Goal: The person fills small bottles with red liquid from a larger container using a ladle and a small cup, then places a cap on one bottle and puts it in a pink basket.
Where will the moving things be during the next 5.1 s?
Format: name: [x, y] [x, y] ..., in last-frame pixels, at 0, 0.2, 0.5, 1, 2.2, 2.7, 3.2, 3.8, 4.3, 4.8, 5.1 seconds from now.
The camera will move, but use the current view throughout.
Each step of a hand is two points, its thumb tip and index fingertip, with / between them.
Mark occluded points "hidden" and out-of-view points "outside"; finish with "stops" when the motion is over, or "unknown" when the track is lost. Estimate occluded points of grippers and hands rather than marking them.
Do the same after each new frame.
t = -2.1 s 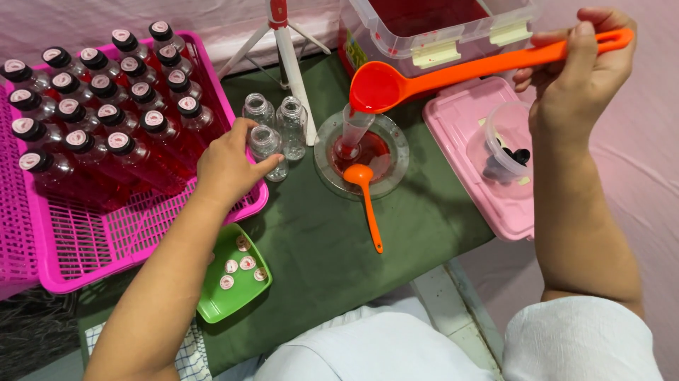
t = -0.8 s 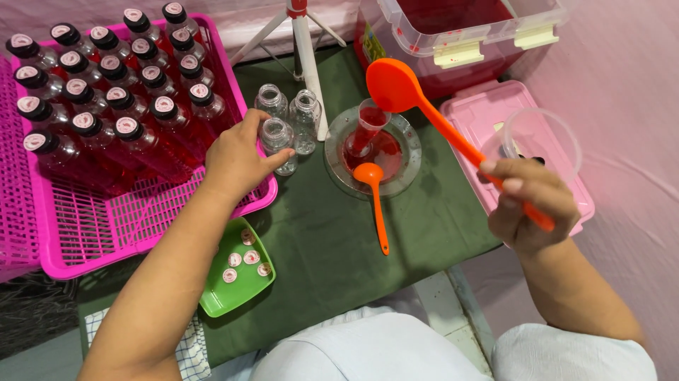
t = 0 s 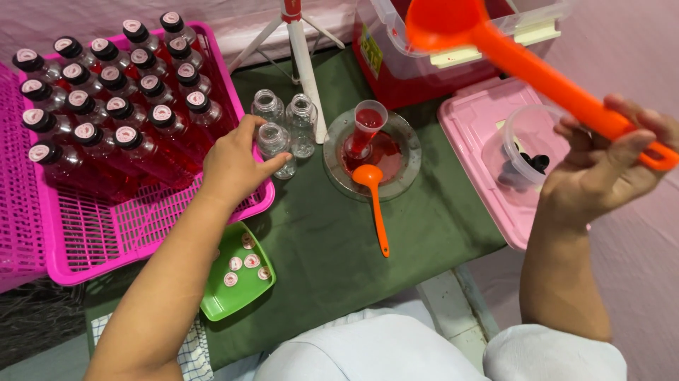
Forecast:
large orange ladle: [520, 61] [531, 57] [486, 134] [431, 183] [423, 187] stops
clear plastic measuring cup: [365, 128] [365, 128] [365, 128] [365, 128] [365, 128] [379, 91] [400, 78] [407, 72] [413, 64] [412, 60] [407, 59]
small clear bottle: [276, 149] [276, 149] [276, 149] [276, 149] [300, 167] [328, 145] [356, 129] stops
left hand: [287, 157]/[262, 129] [286, 157]/[261, 128] [287, 156]/[261, 129] [285, 159]/[262, 128] [311, 172]/[295, 136] [344, 154]/[329, 115] [372, 137]/[358, 100] stops
right hand: [645, 134]/[644, 115] [631, 133]/[629, 116] [562, 191]/[558, 176] [466, 238]/[468, 234] [354, 144]/[364, 106] [370, 110]/[369, 64] [397, 98]/[393, 50] [409, 93]/[399, 43] [412, 86]/[402, 34] [417, 78]/[398, 31] [417, 74]/[394, 31]

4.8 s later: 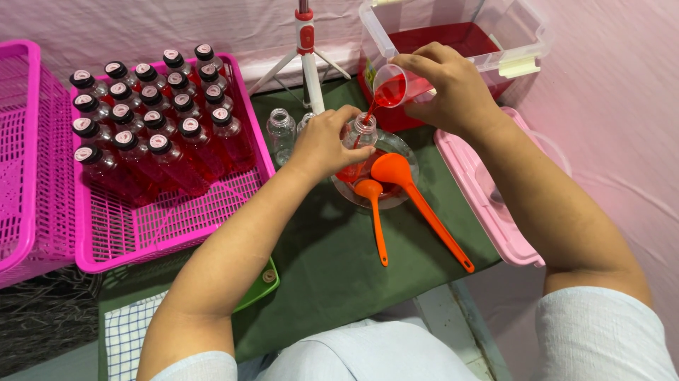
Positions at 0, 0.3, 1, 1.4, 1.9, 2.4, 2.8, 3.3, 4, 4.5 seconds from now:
clear plastic measuring cup: [405, 86] [402, 85] [402, 82] [403, 77] [400, 74] [400, 73] [383, 125] [367, 143] stops
small clear bottle: [358, 146] [356, 144] [357, 140] [359, 139] [359, 139] [360, 138] [341, 154] [327, 203] [328, 213] [317, 192]
left hand: [372, 150]/[360, 120] [370, 150]/[360, 120] [370, 145]/[360, 115] [372, 143]/[362, 113] [372, 143]/[360, 111] [372, 141]/[363, 112] [352, 160]/[344, 124] [336, 214]/[331, 178] [339, 226]/[322, 185] [325, 208]/[307, 170]
right hand: [411, 101]/[394, 62] [411, 99]/[391, 62] [410, 91]/[391, 58] [410, 87]/[389, 57] [408, 81]/[384, 59] [390, 70]/[374, 71] [378, 138]/[388, 103] [366, 160]/[375, 118] [414, 198]/[431, 161] [427, 224]/[439, 200]

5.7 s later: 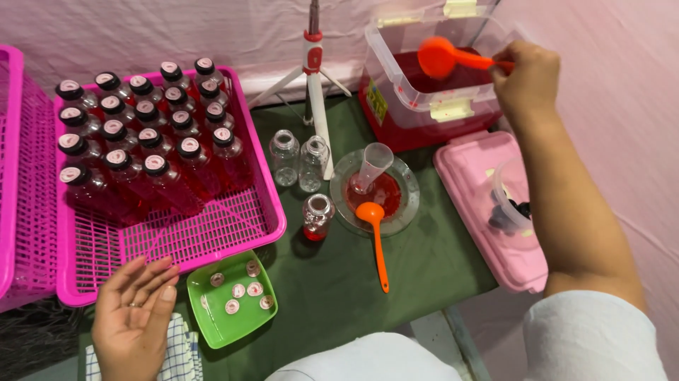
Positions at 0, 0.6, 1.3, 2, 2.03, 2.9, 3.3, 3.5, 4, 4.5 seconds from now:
large orange ladle: [469, 60] [474, 74] [521, 52] [525, 47] [525, 48] [498, 123] [495, 124] [493, 125] [490, 126] [483, 131]
left hand: [169, 290]/[143, 260] [162, 291]/[141, 265] [168, 270]/[148, 248] stops
right hand: [500, 67]/[494, 59] [537, 54]/[531, 50] [617, 24]/[616, 29] [661, 31]/[638, 28] [662, 33]/[638, 30] [599, 98]/[600, 93] [597, 102]/[597, 97] [596, 103]/[595, 98] [588, 109]/[588, 104] [573, 122]/[577, 120]

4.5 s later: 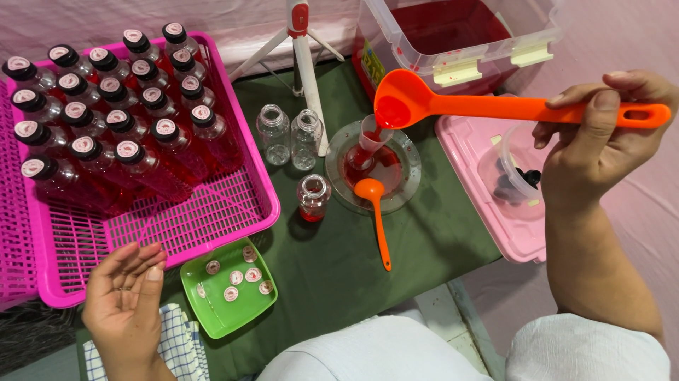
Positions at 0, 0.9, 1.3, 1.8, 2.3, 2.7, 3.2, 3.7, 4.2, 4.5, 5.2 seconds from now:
large orange ladle: [501, 107] [464, 149] [534, 27] [466, 41] [492, 29] [537, 8] [514, 96] [496, 122] [482, 136] [482, 139] [532, 47]
left hand: [158, 268]/[135, 246] [159, 266]/[135, 245] [160, 268]/[137, 246] [158, 268]/[136, 248] [158, 268]/[137, 246] [156, 265]/[135, 246] [130, 273]/[125, 265] stops
right hand: [607, 91]/[611, 88] [537, 200]/[535, 192] [657, 63]/[631, 35] [510, 18]/[508, 15] outside outside [662, 79]/[653, 64] [597, 126]/[603, 122] [570, 165]/[581, 159] [567, 172]/[578, 164] [622, 88]/[633, 70]

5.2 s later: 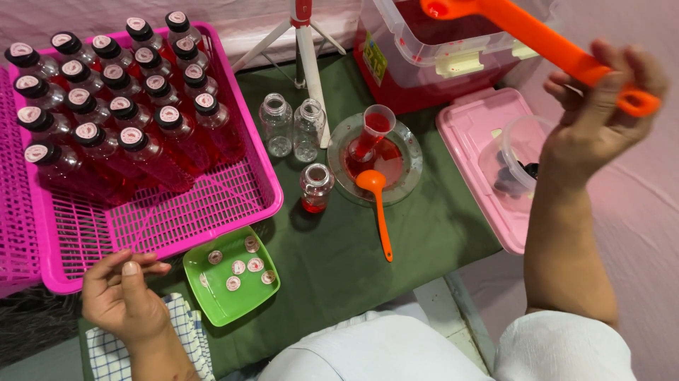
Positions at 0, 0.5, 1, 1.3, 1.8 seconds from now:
large orange ladle: [530, 32] [485, 34] [553, 119] [474, 174] [435, 177]
right hand: [619, 72]/[630, 53] [515, 92]/[509, 84] [639, 190]/[649, 183] [535, 214]/[540, 211] [481, 219]/[487, 219]

